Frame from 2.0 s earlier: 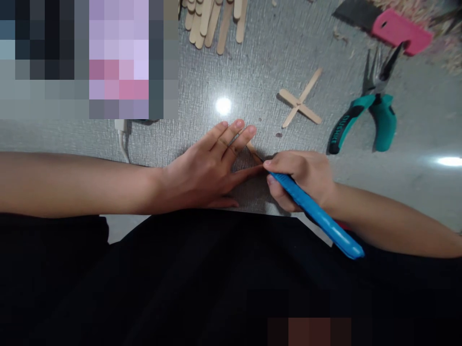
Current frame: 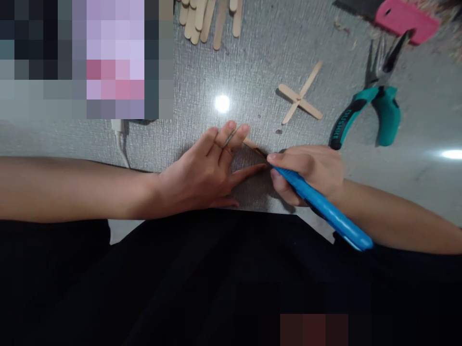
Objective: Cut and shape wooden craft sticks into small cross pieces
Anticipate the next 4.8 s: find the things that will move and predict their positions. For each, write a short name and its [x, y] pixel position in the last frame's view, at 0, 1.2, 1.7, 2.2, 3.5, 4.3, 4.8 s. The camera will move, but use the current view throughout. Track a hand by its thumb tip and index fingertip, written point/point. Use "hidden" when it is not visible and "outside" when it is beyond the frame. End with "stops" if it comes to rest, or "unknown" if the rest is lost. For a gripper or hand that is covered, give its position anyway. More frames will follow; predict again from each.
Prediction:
blue utility knife: [316, 200] [330, 204] [330, 204] [331, 205] [391, 113] [294, 149] [291, 149]
wooden craft stick: [251, 146] [245, 161] [244, 164] [241, 164] [256, 144] [273, 111] [273, 117]
left hand: [235, 194]/[265, 157] [244, 172]/[265, 130] [241, 176]/[264, 138] [242, 182]/[259, 141] [234, 146]/[241, 143] [291, 125]/[249, 132] [287, 126]/[249, 138]
right hand: [272, 171]/[259, 165] [269, 170]/[268, 175] unknown

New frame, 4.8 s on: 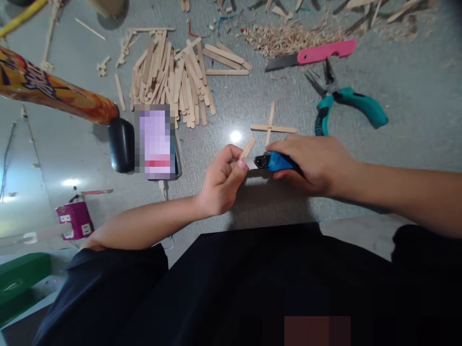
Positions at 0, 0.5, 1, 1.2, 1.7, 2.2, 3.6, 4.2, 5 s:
wooden craft stick: [245, 152] [245, 153] [245, 153] [246, 153] [245, 154] [245, 161] [246, 155] stops
left hand: [250, 157]/[240, 168] [252, 157]/[241, 168] [250, 159]/[241, 170] [249, 158]/[243, 169] [244, 163]/[243, 181] [249, 171]/[249, 193] [251, 161]/[246, 185] stops
right hand: [269, 177]/[261, 154] [269, 179]/[259, 154] [271, 179]/[260, 154] [271, 179]/[261, 152] [273, 180]/[259, 152] [276, 183]/[260, 158] [278, 174]/[255, 154] stops

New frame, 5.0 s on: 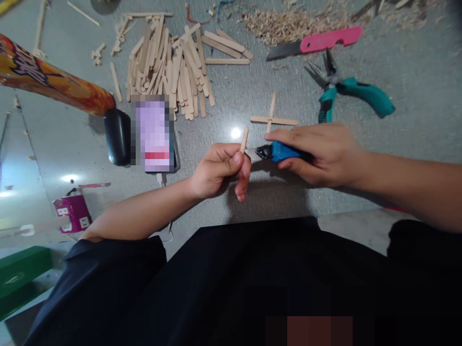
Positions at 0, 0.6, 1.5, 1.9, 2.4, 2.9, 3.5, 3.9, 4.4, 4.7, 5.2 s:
blue utility knife: [284, 152] [285, 156] [281, 163] [282, 157] [282, 153] [282, 153] [283, 155] [281, 158] [281, 153] [289, 143] [287, 149]
wooden craft stick: [243, 144] [244, 148] [248, 158] [243, 143] [242, 144] [241, 143] [242, 147] [243, 149] [244, 146] stops
left hand: [248, 150]/[244, 176] [250, 155]/[246, 182] [258, 164]/[249, 185] [251, 150]/[247, 170] [251, 153]/[250, 172] [250, 151]/[249, 172] [250, 154]/[246, 179] [254, 161]/[248, 181] [254, 156]/[250, 176] [251, 149]/[252, 170] [251, 155]/[238, 157]
right hand: [277, 167]/[257, 142] [277, 171]/[258, 146] [272, 176]/[255, 151] [275, 173]/[260, 149] [273, 169]/[256, 145] [273, 169]/[258, 145] [275, 171]/[258, 146] [272, 171]/[257, 148] [271, 167]/[263, 139] [275, 163]/[267, 127] [276, 163]/[261, 136]

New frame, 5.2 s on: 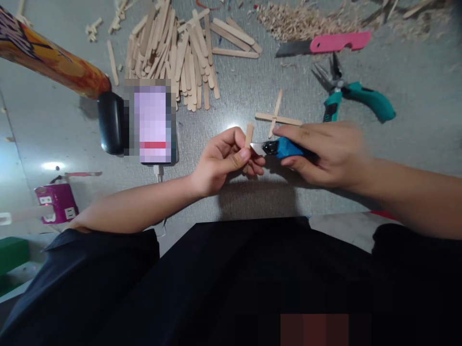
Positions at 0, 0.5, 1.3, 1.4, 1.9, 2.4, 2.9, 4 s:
blue utility knife: [290, 148] [290, 151] [290, 155] [291, 157] [288, 163] [293, 154] [299, 144] [294, 146]
wooden craft stick: [248, 139] [251, 138] [251, 144] [251, 146] [255, 155] [252, 150] [251, 143] [248, 136]
left hand: [256, 151]/[241, 153] [255, 155]/[245, 155] [259, 161]/[243, 161] [261, 163]/[244, 163] [262, 179]/[246, 174] [267, 172]/[242, 166] [265, 163]/[243, 160] [258, 155]/[242, 154]
right hand: [278, 162]/[264, 133] [279, 165]/[266, 135] [281, 170]/[268, 141] [282, 170]/[266, 145] [281, 175]/[261, 157] unknown

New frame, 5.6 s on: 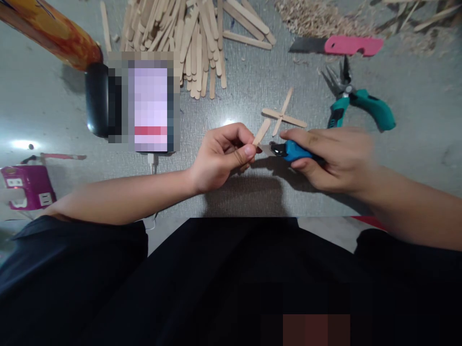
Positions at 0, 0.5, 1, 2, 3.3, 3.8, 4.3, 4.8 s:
blue utility knife: [299, 152] [296, 160] [292, 163] [296, 150] [297, 148] [299, 146] [298, 147] [298, 151]
wooden craft stick: [260, 135] [260, 147] [259, 150] [258, 133] [257, 131] [257, 130] [257, 131] [257, 137]
left hand: [267, 154]/[250, 153] [272, 169]/[248, 164] [273, 180]/[244, 169] [272, 157]/[243, 154] [270, 150]/[245, 149] [271, 154]/[246, 149] [270, 151]/[245, 149] [270, 157]/[243, 154]
right hand: [287, 164]/[272, 139] [285, 174]/[270, 154] [281, 176]/[266, 150] [282, 167]/[277, 125] [283, 165]/[280, 128] [286, 164]/[279, 128] [285, 161]/[278, 127] [286, 164]/[270, 137]

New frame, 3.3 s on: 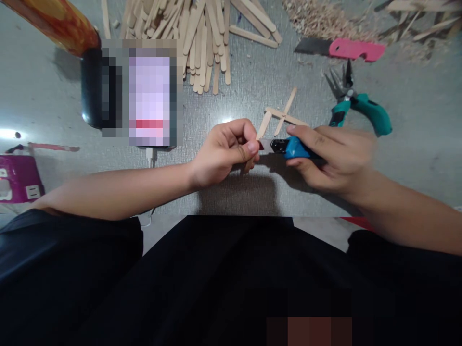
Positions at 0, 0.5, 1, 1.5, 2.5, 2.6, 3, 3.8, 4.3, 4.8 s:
left hand: [275, 149]/[247, 147] [276, 152]/[248, 147] [275, 149]/[247, 147] [275, 155]/[245, 152] [279, 153]/[255, 149] [279, 151]/[255, 148] [275, 150]/[251, 147] [276, 138]/[250, 141] stops
right hand: [285, 164]/[283, 128] [287, 163]/[282, 127] [286, 161]/[281, 127] [287, 164]/[273, 136] [295, 165]/[275, 160] [296, 165]/[277, 157] [294, 158]/[277, 144] [294, 158]/[278, 141] [293, 156]/[278, 140] [287, 161]/[281, 132]

